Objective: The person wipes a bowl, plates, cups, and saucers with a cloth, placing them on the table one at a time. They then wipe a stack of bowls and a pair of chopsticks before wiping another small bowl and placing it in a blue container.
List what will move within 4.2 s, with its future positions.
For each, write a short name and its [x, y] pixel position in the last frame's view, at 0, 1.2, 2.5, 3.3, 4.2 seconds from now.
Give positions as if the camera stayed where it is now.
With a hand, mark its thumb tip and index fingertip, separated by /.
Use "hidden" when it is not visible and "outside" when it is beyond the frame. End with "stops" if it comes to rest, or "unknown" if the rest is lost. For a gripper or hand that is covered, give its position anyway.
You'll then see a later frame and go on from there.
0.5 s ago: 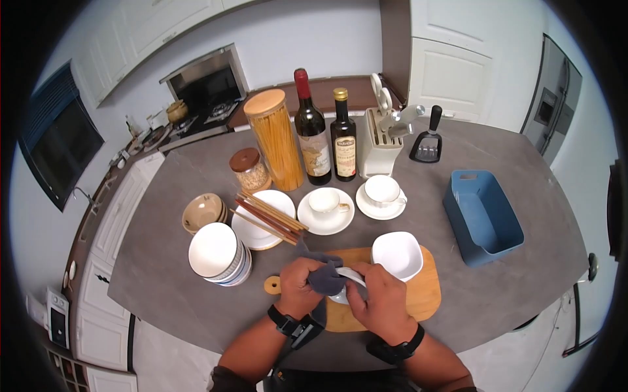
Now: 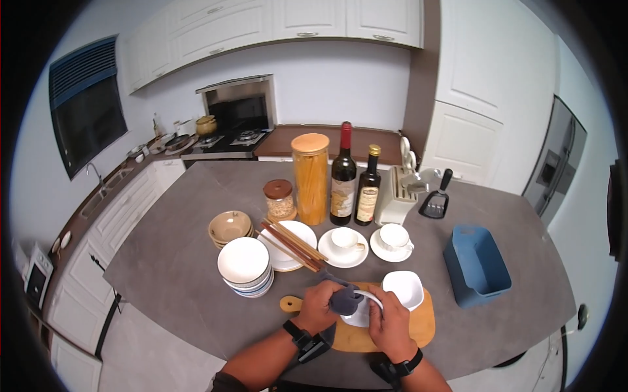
left hand: [350, 299]/[343, 291] [352, 297]/[356, 288] [352, 296]/[349, 289] [358, 301]/[353, 283] [357, 303]/[364, 294]
right hand: [370, 305]/[371, 291] [377, 303]/[377, 292] [375, 301]/[375, 286] [383, 302]/[383, 282] [384, 305]/[386, 285]

